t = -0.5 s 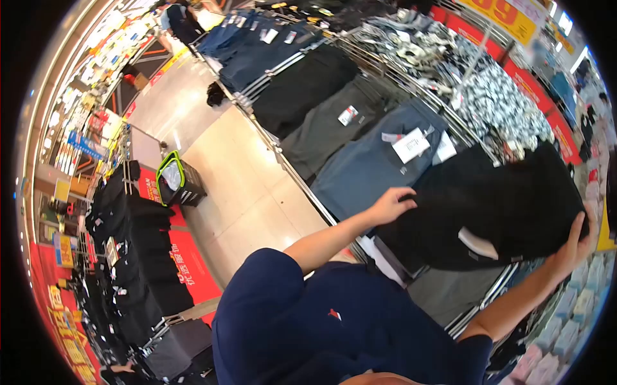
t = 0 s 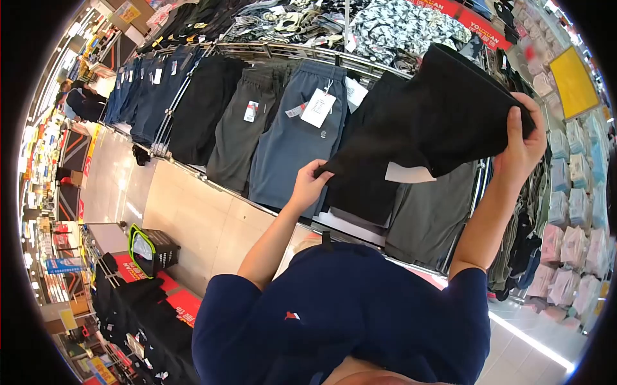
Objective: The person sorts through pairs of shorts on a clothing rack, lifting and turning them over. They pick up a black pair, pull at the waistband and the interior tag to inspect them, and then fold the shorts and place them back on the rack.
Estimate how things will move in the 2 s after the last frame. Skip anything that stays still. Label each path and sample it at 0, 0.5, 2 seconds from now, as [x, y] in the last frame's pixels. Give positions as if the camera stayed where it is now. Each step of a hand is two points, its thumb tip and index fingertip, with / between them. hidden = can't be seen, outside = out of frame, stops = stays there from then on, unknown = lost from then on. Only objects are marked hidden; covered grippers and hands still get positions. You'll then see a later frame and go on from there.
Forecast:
black shorts: [434, 120] [417, 132] [385, 139]
left hand: [330, 172]/[332, 168] [331, 154]/[327, 154] [346, 234]/[359, 217]
right hand: [513, 104]/[514, 93] [497, 99]/[499, 91] [375, 191]/[376, 178]

